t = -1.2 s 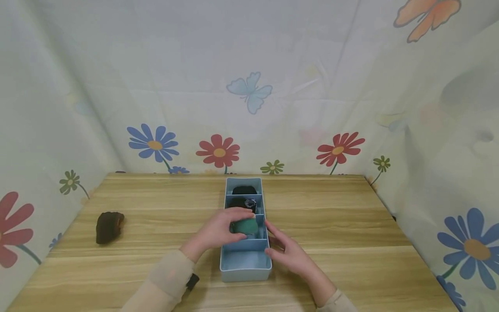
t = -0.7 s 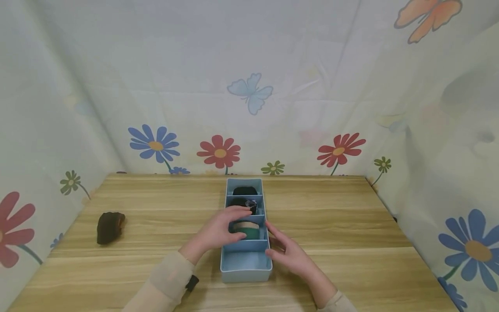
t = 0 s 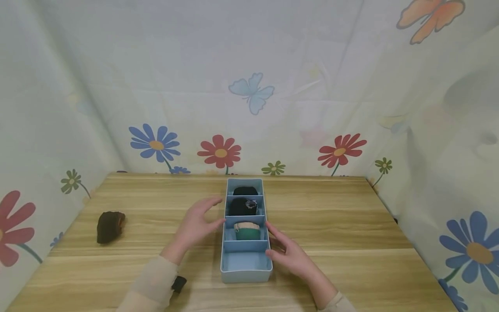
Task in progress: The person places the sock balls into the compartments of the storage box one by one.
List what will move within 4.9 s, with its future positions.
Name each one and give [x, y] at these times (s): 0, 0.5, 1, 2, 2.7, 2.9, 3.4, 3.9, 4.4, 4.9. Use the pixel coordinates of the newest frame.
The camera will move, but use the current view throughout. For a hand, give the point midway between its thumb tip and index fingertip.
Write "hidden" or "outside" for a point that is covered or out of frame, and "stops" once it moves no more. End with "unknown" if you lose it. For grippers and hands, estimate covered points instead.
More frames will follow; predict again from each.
dark brown and orange sock ball: [110, 227] [110, 227] [110, 227] [110, 227] [110, 227] [110, 227] [111, 226] [112, 224] [116, 224] [125, 223]
left hand: [220, 207] [185, 197] [159, 195] [120, 199] [108, 205] [108, 207] [108, 213] [112, 214] [116, 217] [126, 218]

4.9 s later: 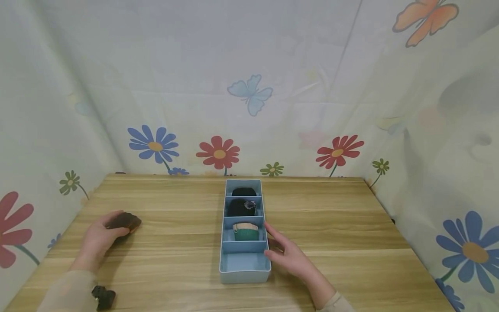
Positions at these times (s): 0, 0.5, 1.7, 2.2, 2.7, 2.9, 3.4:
dark brown and orange sock ball: [123, 224] [136, 223] [183, 222] [208, 225] [232, 236] [237, 240] [246, 253]
left hand: [124, 219] [137, 217] [183, 214] [210, 219] [233, 229] [239, 235] [249, 247]

